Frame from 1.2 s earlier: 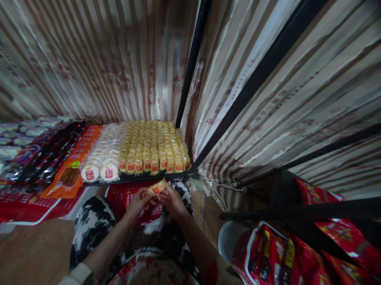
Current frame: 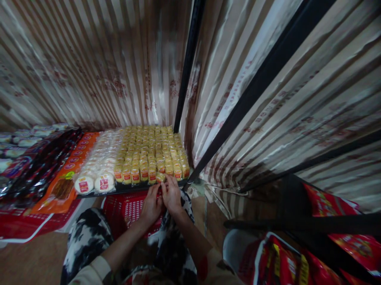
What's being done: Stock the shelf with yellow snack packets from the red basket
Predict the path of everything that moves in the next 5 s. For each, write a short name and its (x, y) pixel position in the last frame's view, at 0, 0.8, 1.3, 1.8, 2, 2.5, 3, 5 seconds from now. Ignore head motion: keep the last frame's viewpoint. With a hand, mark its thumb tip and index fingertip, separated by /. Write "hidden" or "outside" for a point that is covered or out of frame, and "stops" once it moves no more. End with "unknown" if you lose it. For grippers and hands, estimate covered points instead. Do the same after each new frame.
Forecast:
left hand: (160, 197)/(162, 185) (161, 195)/(163, 183) (164, 195)/(163, 181) (162, 189)/(163, 179) (162, 188)/(163, 179) (161, 185)/(164, 178) (161, 188)/(164, 180) (156, 201)/(157, 200)

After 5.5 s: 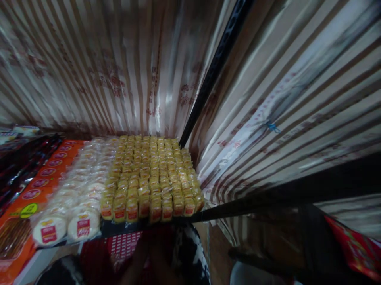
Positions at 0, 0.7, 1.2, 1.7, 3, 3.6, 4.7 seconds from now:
yellow snack packet with red label: hidden (140, 272) (142, 262) (134, 231) (139, 224) (142, 218) (142, 213)

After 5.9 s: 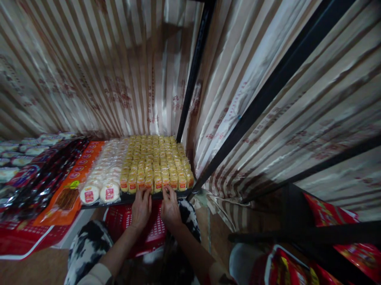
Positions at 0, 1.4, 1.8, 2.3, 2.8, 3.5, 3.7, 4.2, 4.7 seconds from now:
left hand: (149, 196)/(151, 189) (157, 201)/(161, 188) (159, 201)/(163, 188) stops
right hand: (165, 203)/(162, 185) (162, 202)/(162, 187) (165, 203)/(164, 186) (171, 203)/(170, 186) (172, 202)/(171, 184) (179, 202)/(180, 186) (179, 202)/(179, 186) (179, 202)/(179, 187) (180, 195)/(185, 181)

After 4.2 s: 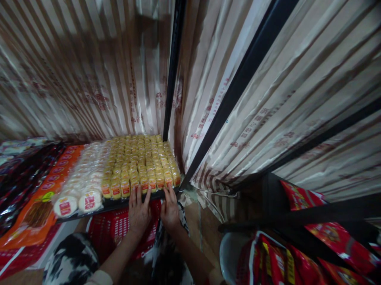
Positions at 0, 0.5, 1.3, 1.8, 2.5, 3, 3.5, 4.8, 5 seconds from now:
left hand: (148, 204)/(150, 189) (148, 205)/(150, 189) (146, 206)/(149, 189) (148, 204)/(150, 189) (146, 206)/(149, 190) (144, 206)/(145, 191) (139, 209)/(141, 194) (128, 206)/(129, 192) (125, 203)/(127, 189)
right hand: (166, 203)/(165, 188) (167, 196)/(171, 180) (161, 205)/(158, 187) (157, 202)/(155, 185) (157, 202)/(152, 188) (156, 203)/(150, 189) (154, 205)/(147, 190) (137, 208)/(131, 195) (135, 205)/(130, 191)

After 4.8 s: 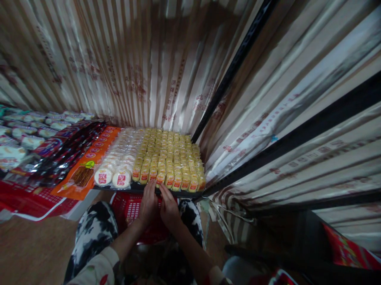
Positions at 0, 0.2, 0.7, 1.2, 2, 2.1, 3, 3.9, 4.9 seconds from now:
left hand: (153, 195)/(156, 182) (151, 191)/(155, 179) (154, 187)/(155, 176) (154, 190)/(156, 179) (153, 188)/(156, 179) (153, 188)/(156, 179) (150, 193)/(154, 186) (132, 199)/(136, 196) (171, 194)/(175, 186)
right hand: (162, 199)/(159, 186) (161, 196)/(159, 182) (163, 194)/(160, 181) (162, 194)/(159, 181) (159, 195)/(158, 182) (160, 195)/(158, 181) (161, 196)/(157, 181) (162, 209)/(158, 202) (193, 200)/(194, 187)

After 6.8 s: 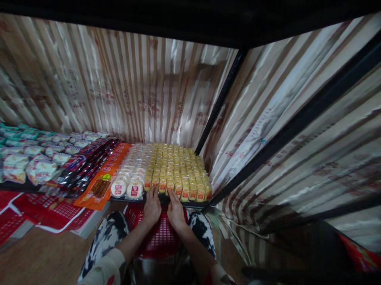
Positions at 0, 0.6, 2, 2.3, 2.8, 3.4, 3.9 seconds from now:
right hand: (172, 205)/(168, 189) (171, 205)/(168, 189) (148, 180)/(146, 170) (148, 180)/(147, 170) (157, 175)/(161, 165) (160, 167)/(167, 161) (163, 163)/(168, 157)

